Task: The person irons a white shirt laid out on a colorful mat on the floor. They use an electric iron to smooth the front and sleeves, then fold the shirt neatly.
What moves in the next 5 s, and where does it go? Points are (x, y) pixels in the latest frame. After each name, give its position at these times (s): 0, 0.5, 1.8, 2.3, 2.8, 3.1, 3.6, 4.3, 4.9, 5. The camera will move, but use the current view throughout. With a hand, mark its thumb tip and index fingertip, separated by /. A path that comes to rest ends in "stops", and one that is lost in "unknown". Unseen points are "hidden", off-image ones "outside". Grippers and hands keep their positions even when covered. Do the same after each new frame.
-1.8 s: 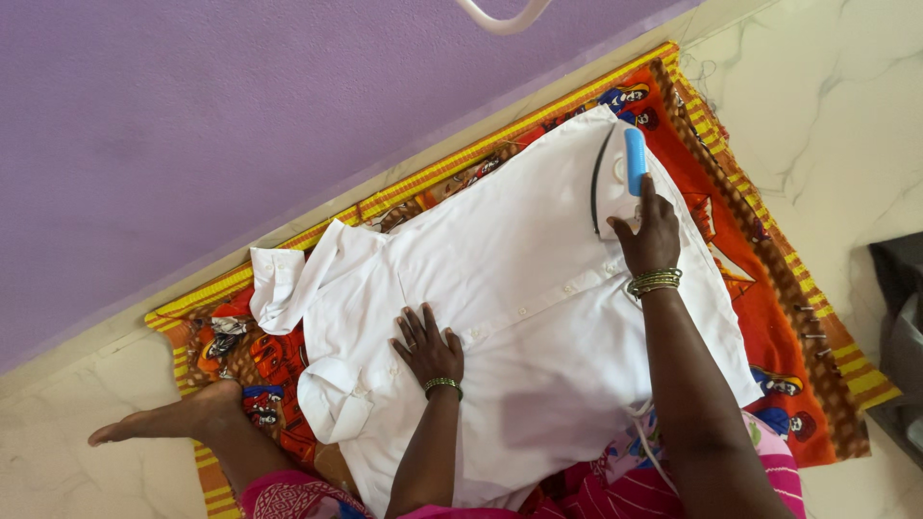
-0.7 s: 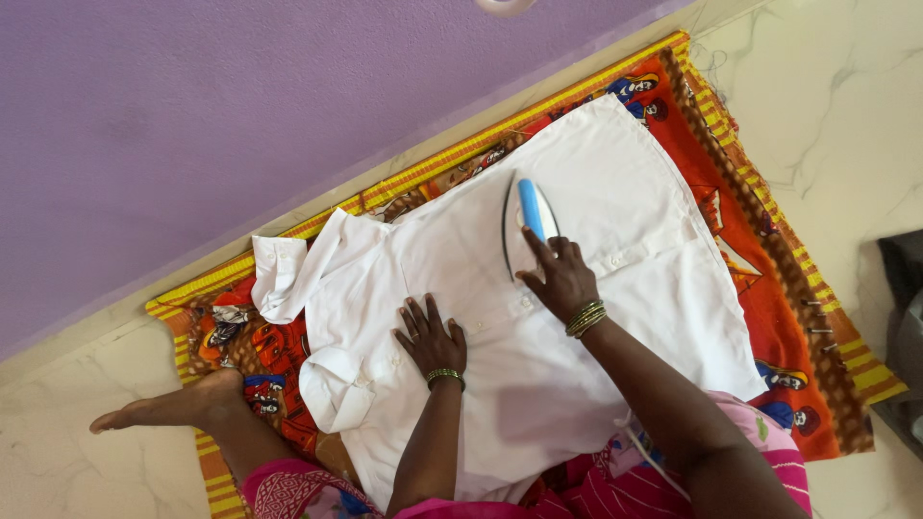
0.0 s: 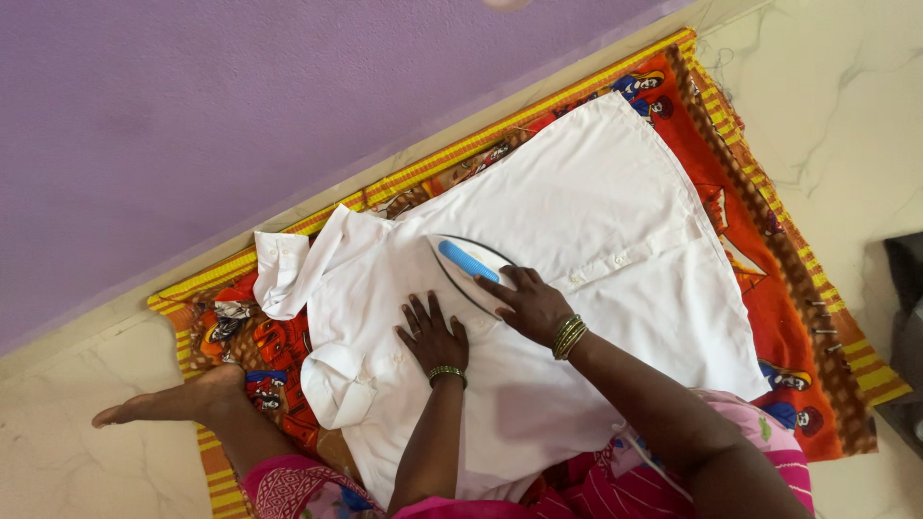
white electric iron with blue handle: (476, 272) (585, 190) (548, 213) (468, 290) (486, 279) (566, 237) (714, 201) (627, 233) (515, 389) (516, 388)
left hand: (454, 319)/(428, 292) (452, 319)/(428, 293) (454, 319)/(430, 292) (456, 320)/(429, 293) (453, 321)/(427, 295) (452, 322)/(427, 296) (452, 323)/(427, 296) (369, 429)/(361, 407) (428, 458)/(427, 446) (420, 456)/(417, 444)
right hand: (500, 312)/(478, 274) (583, 234)/(591, 185) (542, 260)/(548, 211) (493, 335)/(472, 289) (511, 320)/(489, 269) (579, 280)/(576, 226) (707, 243)/(746, 185) (636, 283)/(662, 223) (555, 426)/(517, 376) (562, 395)/(541, 345)

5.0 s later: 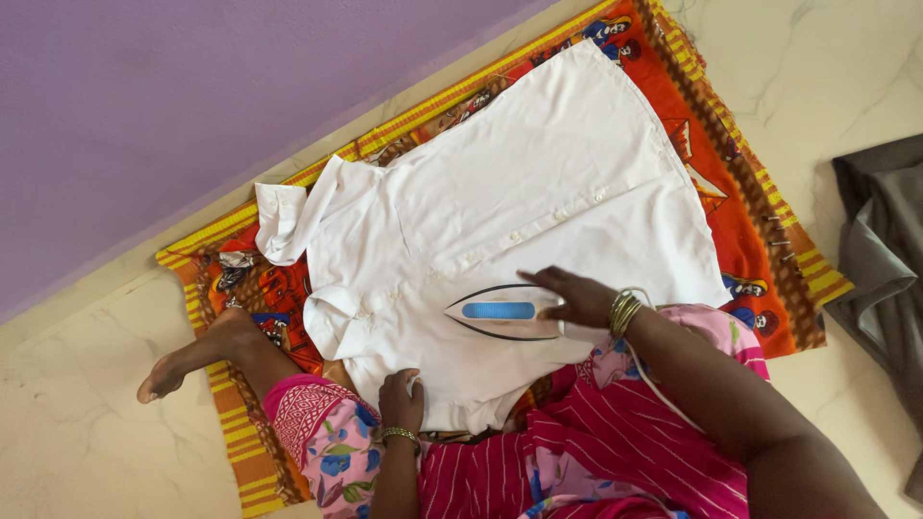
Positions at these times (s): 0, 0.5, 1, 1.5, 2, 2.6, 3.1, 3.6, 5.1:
white electric iron with blue handle: (506, 310) (506, 310) (506, 310) (506, 310) (506, 310) (553, 258) (670, 221) (610, 247) (640, 190)
left hand: (418, 381)/(414, 370) (408, 385)/(396, 373) (395, 376)/(369, 373) (386, 376)/(370, 368) (417, 377)/(411, 368) (435, 388)/(434, 387) (433, 388)/(433, 386) (429, 387)/(431, 384) (400, 373)/(396, 372)
right hand: (547, 310)/(527, 265) (698, 234)/(702, 252) (710, 250)/(729, 251) (721, 251)/(739, 246) (576, 274)/(578, 239) (579, 261)/(551, 239) (711, 223)/(697, 197) (647, 252)/(622, 224) (661, 207)/(677, 171)

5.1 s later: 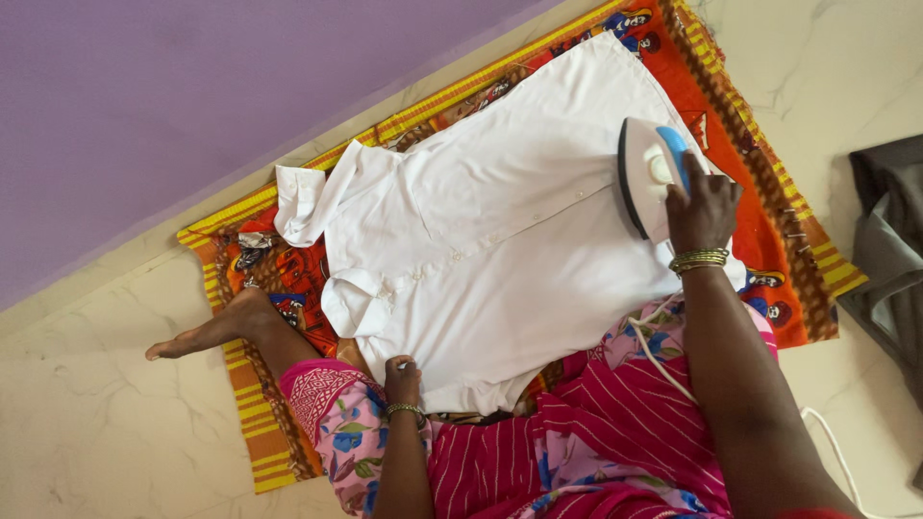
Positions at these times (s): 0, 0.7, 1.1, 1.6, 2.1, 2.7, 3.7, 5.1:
white electric iron with blue handle: (653, 176) (701, 152) (522, 254) (506, 288) (467, 295) (441, 322) (526, 292) (555, 302)
left hand: (413, 356)/(409, 356) (411, 351)/(409, 352) (411, 349)/(410, 352) (406, 355)/(398, 352) (405, 351)/(386, 335) (405, 346)/(393, 334) (581, 399)/(560, 405) (511, 389)/(501, 380)
right hand: (675, 192)/(692, 156) (705, 189)/(733, 149) (543, 264)/(533, 231) (530, 312)/(515, 270) (488, 315)/(473, 276) (463, 336)/(441, 303) (541, 319)/(551, 276) (724, 238)/(741, 255)

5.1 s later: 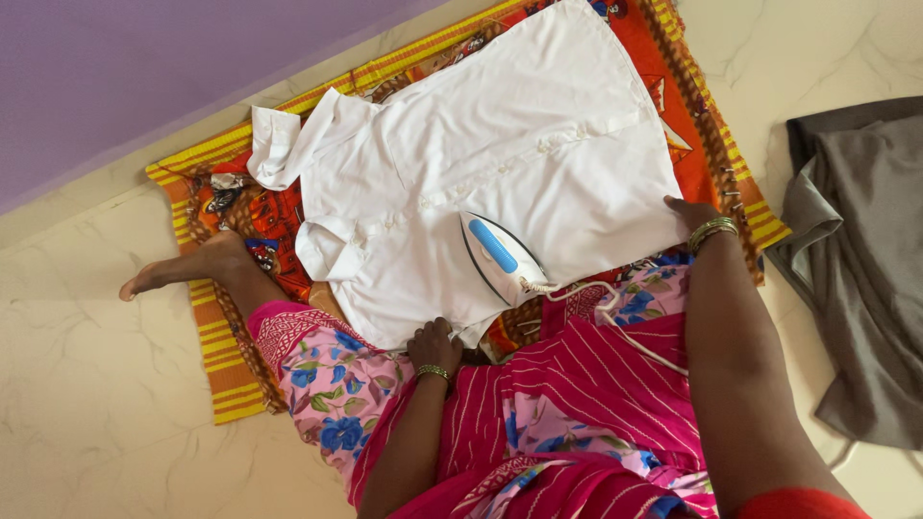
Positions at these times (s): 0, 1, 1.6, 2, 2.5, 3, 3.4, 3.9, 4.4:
white electric iron with blue handle: (500, 258) (494, 249) (531, 236) (581, 214) (708, 183) (602, 202) (598, 196) (608, 196) (608, 196)
left hand: (456, 339)/(446, 330) (481, 336)/(467, 297) (485, 346)/(477, 302) (485, 348)/(476, 302) (485, 347)/(479, 303) (485, 348)/(478, 303) (483, 347)/(478, 301) (483, 348)/(475, 303) (481, 358)/(473, 310)
right hand: (659, 201)/(674, 220) (495, 278)/(482, 231) (531, 270)/(520, 223) (580, 238)/(579, 193) (703, 200)/(736, 153) (626, 217)/(610, 181) (617, 207)/(608, 169) (648, 152)/(657, 130) (638, 141)/(650, 119)

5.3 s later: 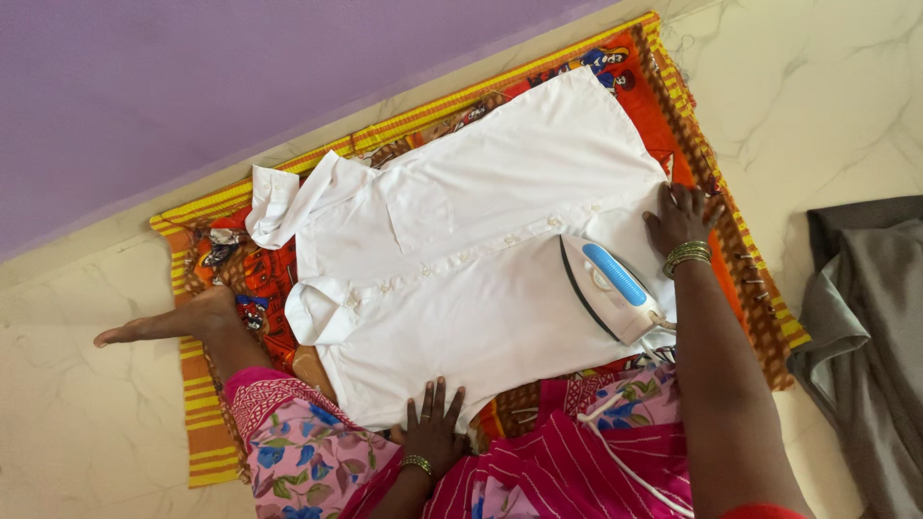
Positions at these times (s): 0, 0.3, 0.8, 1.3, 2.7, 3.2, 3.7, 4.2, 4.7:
white electric iron with blue handle: (609, 287) (609, 287) (601, 284) (711, 278) hidden (838, 340) (832, 376) (824, 356) (845, 350)
left hand: (462, 442)/(459, 387) (461, 442)/(457, 388) (464, 439)/(460, 385) (464, 437)/(462, 385) (605, 457)/(629, 412) outside/(750, 502) outside (622, 514)/(634, 506) (387, 406)/(391, 392)
right hand: (645, 217)/(664, 187) (647, 218)/(659, 191) (623, 292)/(612, 248) (711, 281)/(759, 246) unknown

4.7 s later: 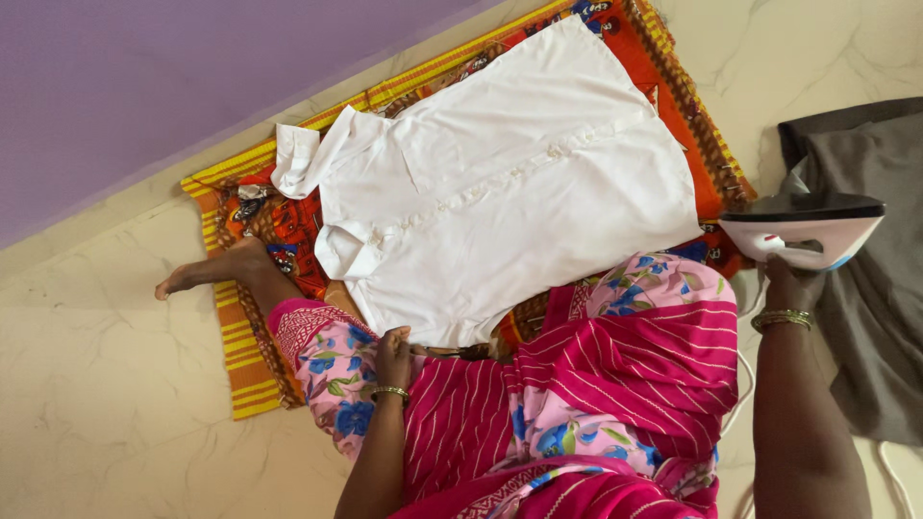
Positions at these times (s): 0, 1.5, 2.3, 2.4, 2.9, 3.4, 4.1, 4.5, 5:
white electric iron with blue handle: (802, 234) (768, 202) stops
white collared shirt: (490, 183) (490, 183) (490, 183) (490, 183) (490, 183) (474, 176) (475, 173) (472, 176) (466, 176)
left hand: (405, 333)/(407, 322) (387, 317)/(357, 318) (382, 320)/(377, 323) (379, 319)/(376, 322) (371, 317)/(382, 326) (369, 318)/(377, 316) (341, 321)/(338, 313) (313, 325)/(308, 311) (324, 324)/(329, 317)
right hand: (766, 243)/(802, 221) (762, 281)/(783, 260) (648, 201)/(655, 190) (650, 197)/(659, 184) (662, 189)/(685, 174) (655, 200)/(665, 206) (683, 159)/(682, 148) (672, 154)/(672, 144) (642, 180)/(652, 187)

